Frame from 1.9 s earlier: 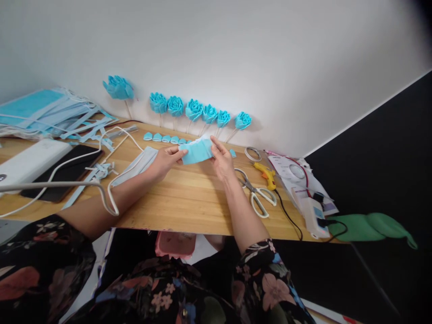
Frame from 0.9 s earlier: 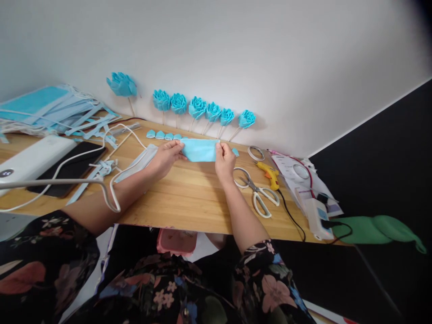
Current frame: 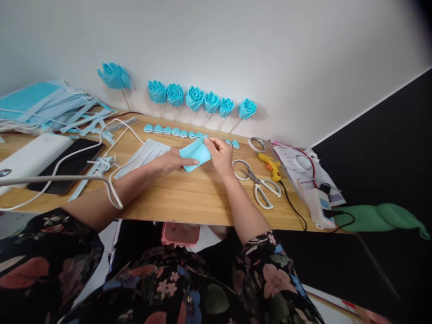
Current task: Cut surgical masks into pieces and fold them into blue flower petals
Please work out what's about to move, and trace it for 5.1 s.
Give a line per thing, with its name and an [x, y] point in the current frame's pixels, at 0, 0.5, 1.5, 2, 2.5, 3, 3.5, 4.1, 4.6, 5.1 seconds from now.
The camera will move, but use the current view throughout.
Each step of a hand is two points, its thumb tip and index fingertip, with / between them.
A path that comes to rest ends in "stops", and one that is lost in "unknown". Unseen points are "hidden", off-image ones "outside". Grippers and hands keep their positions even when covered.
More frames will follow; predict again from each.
blue mask fabric piece: [195, 153] [190, 139] [199, 142] [206, 133] [195, 135] [201, 131] [195, 133] [190, 137] [196, 158] [191, 173]
left hand: [199, 163]/[194, 159] [196, 149]/[189, 151] [190, 142]/[188, 142] [194, 146]/[193, 142] [185, 134]/[190, 138] [171, 124]/[181, 126] [181, 131]/[184, 133] [177, 127]/[180, 131] [193, 143]/[188, 151] [198, 155]/[193, 159]
right hand: [205, 138]/[203, 145] [193, 145]/[198, 156] [217, 133]/[216, 144] [226, 132]/[221, 143] [206, 138]/[210, 147] [212, 137]/[214, 145] [205, 140]/[205, 144] [196, 145]/[197, 145] [201, 141]/[203, 144] [195, 148]/[196, 152]

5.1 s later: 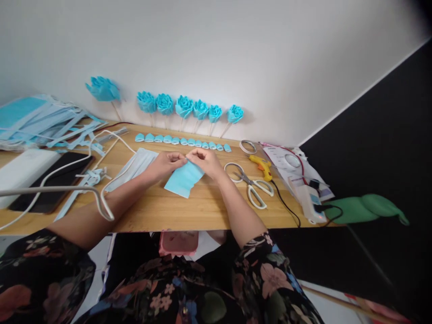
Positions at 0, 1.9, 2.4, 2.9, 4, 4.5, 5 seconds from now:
blue mask fabric piece: [184, 179] [186, 152] [183, 153] [185, 152] [185, 152] [182, 167] [181, 168]
left hand: [190, 161]/[186, 165] [170, 138]/[168, 147] [169, 138]/[167, 148] [169, 138]/[167, 147] [172, 136]/[176, 144] [181, 152]/[180, 158] [182, 155]/[185, 150]
right hand: [187, 154]/[188, 158] [203, 142]/[202, 144] [202, 142]/[201, 146] [204, 141]/[202, 146] [205, 141]/[201, 145] [187, 154]/[186, 155] [183, 156]/[179, 151]

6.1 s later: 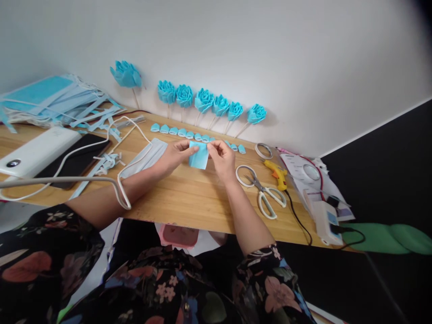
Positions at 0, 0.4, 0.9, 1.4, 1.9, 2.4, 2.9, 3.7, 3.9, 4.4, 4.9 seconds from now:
blue mask fabric piece: [198, 156] [196, 157] [194, 159] [202, 152] [203, 152] [205, 151] [201, 154] [192, 147] [197, 155] [202, 155] [204, 154]
left hand: [202, 147]/[199, 152] [201, 148]/[194, 153] [200, 147]/[195, 150] [200, 148]/[193, 152] [202, 155]/[194, 160] [201, 152]/[192, 161] [198, 141]/[196, 149] [192, 140]/[186, 145] [200, 148]/[191, 151] [200, 145]/[191, 155] [199, 142]/[197, 154]
right hand: [209, 144]/[208, 148] [203, 148]/[202, 146] [202, 149]/[203, 154] [208, 145]/[207, 150] [211, 142]/[220, 156] [214, 141]/[220, 155] [209, 143]/[218, 157] [212, 143]/[202, 147] [210, 143]/[204, 153] [212, 141]/[212, 152] [213, 141]/[214, 153]

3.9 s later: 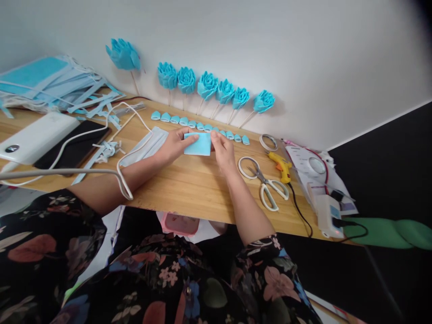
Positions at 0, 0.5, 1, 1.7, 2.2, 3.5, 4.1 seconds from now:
blue mask fabric piece: [198, 144] [204, 144] [206, 144] [201, 131] [202, 139] [204, 147] [201, 143]
left hand: [202, 136]/[193, 141] [202, 134]/[193, 144] [201, 130]/[199, 143] [197, 136]/[192, 143] [197, 125]/[198, 125] [202, 142]/[199, 147] [200, 139]/[195, 143]
right hand: [212, 132]/[206, 142] [215, 129]/[215, 142] [216, 130]/[216, 143] [212, 137]/[209, 124] [212, 134]/[212, 136] [215, 132]/[212, 141] [210, 134]/[210, 137]

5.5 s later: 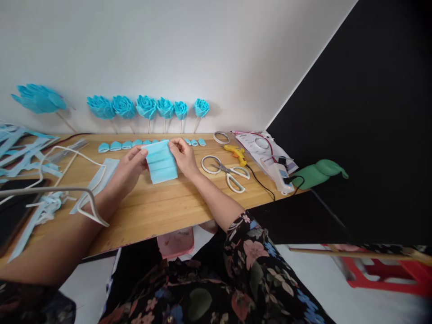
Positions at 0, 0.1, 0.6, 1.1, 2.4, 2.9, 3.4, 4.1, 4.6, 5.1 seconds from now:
blue mask fabric piece: [161, 162] [161, 164] [147, 153] [154, 171] [160, 171] [148, 151] [143, 160] [156, 172] [150, 163] [146, 162]
right hand: [169, 143]/[170, 147] [167, 143]/[168, 147] [151, 167]/[158, 170] [163, 149]/[162, 158] [159, 154]/[164, 158] [154, 164]/[158, 165] [145, 164]/[155, 175] [159, 151]/[163, 158] [155, 156]/[163, 171] [160, 148]/[161, 162]

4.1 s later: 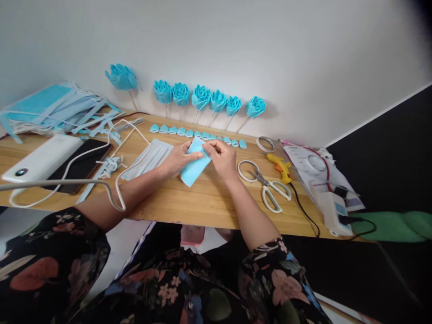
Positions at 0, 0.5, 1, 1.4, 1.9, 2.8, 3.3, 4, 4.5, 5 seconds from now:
blue mask fabric piece: [195, 163] [191, 153] [187, 150] [193, 158] [194, 165] [194, 161] stops
left hand: [206, 154]/[202, 148] [200, 144]/[193, 148] [196, 140]/[190, 143] [205, 151]/[198, 153] [205, 162]/[198, 162] [201, 159]/[197, 158] [200, 158]/[197, 155] [200, 159]/[196, 156] [199, 158]/[193, 156] [199, 159]/[193, 158]
right hand: [203, 143]/[204, 151] [198, 148]/[199, 164] [205, 141]/[200, 154] [205, 143]/[206, 150] [199, 147]/[203, 155] stops

